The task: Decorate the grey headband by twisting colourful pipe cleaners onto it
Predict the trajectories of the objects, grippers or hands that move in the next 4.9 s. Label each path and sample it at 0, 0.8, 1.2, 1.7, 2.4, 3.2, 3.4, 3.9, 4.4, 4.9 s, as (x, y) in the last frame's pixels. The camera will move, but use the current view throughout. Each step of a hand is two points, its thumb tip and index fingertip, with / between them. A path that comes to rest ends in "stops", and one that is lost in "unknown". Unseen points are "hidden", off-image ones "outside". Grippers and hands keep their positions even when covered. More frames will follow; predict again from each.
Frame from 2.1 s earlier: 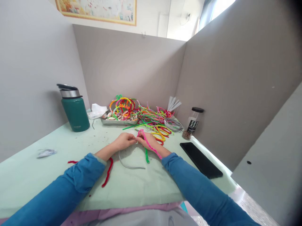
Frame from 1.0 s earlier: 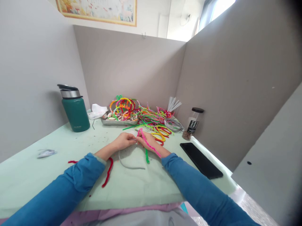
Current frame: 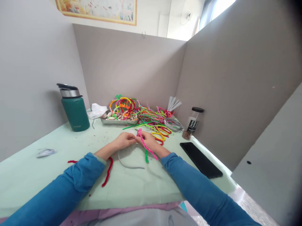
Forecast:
pink pipe cleaner: (143, 141) (144, 139) (144, 139) (143, 140) (142, 140) (142, 140) (141, 140) (137, 143) (135, 142) (120, 130)

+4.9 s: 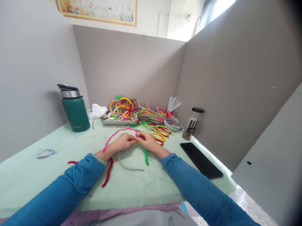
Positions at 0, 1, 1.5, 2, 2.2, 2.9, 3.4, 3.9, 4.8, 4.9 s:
pink pipe cleaner: (120, 130) (120, 129) (123, 128) (121, 131) (122, 131) (131, 123) (137, 121) (138, 119) (135, 120) (136, 120)
left hand: (138, 141)/(137, 145) (137, 141)/(137, 144) (138, 142)/(137, 145) (138, 142)/(138, 144) (138, 142)/(139, 144) (140, 141)/(138, 144) (138, 138)/(138, 136) (138, 138)/(139, 135) (138, 138)/(139, 138) (138, 139)/(138, 139)

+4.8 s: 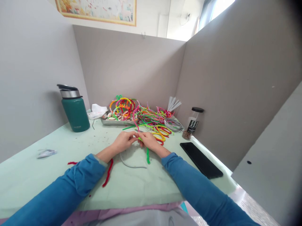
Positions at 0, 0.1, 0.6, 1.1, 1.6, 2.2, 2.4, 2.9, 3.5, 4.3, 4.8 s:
pink pipe cleaner: (135, 121) (136, 121) (140, 123) (140, 125) (138, 127) (137, 128) stops
left hand: (138, 139)/(139, 138) (138, 139)/(138, 139) (139, 140)/(138, 142) (139, 141)/(137, 144) stops
right hand: (138, 133)/(139, 142) (139, 134)/(139, 142) (138, 136)/(139, 142) (137, 136)/(139, 142) (137, 137)/(138, 142) stops

